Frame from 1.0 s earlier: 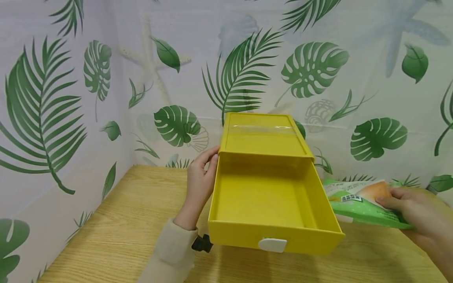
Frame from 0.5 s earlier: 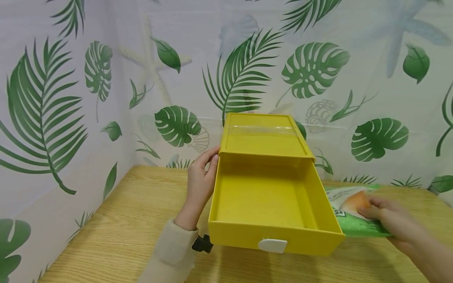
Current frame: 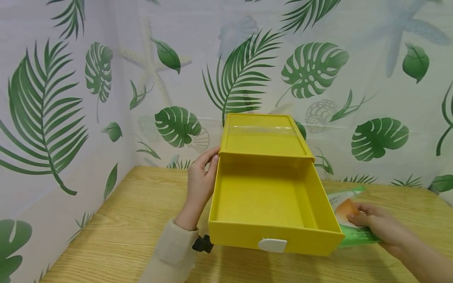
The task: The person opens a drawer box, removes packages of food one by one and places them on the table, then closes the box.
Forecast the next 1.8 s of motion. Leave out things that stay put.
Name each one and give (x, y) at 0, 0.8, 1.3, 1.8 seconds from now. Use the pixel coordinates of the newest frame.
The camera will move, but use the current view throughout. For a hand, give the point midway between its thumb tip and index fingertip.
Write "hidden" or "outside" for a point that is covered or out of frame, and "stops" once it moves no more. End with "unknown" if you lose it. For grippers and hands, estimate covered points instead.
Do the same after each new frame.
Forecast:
green and white corn starch bag: (347, 215) (343, 224) (345, 227) (346, 229)

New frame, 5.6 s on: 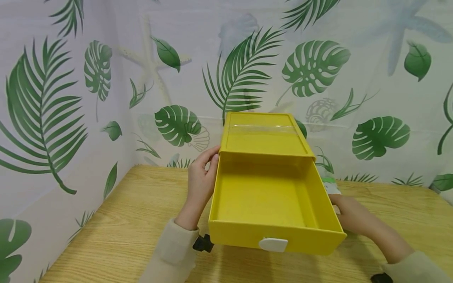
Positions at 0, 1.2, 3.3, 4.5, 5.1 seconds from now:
green and white corn starch bag: (331, 191) (338, 203) stops
right hand: (317, 203) (333, 184) (300, 244) (265, 247) (265, 246)

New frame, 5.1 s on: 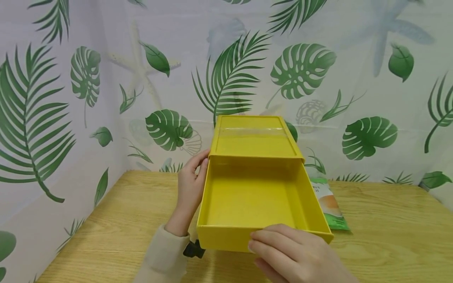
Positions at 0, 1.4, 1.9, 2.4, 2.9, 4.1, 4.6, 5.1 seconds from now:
yellow top drawer with white tab: (258, 208) (258, 199) (258, 196) (258, 193) (259, 191) (259, 184) stops
right hand: (251, 249) (253, 230) (254, 224) (255, 218) (256, 213) (259, 200) (259, 198) (259, 197)

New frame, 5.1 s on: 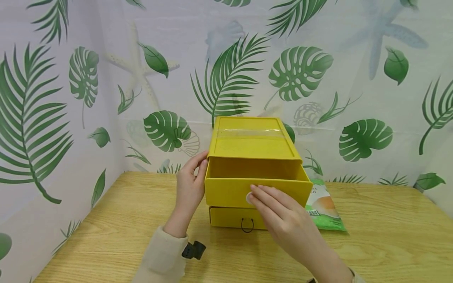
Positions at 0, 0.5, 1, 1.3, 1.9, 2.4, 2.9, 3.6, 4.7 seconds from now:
right hand: (257, 197) (258, 196) (259, 195) (259, 195) (259, 196) (260, 193) (255, 189) (255, 189) (259, 183)

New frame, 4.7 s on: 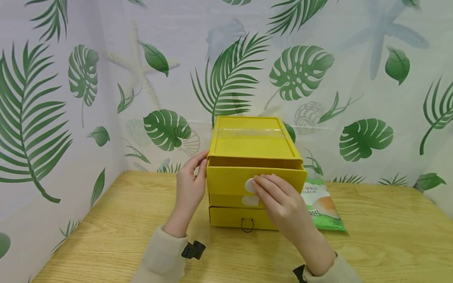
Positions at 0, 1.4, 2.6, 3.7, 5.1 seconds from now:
right hand: (259, 183) (263, 179) (262, 180) (254, 188) (252, 196)

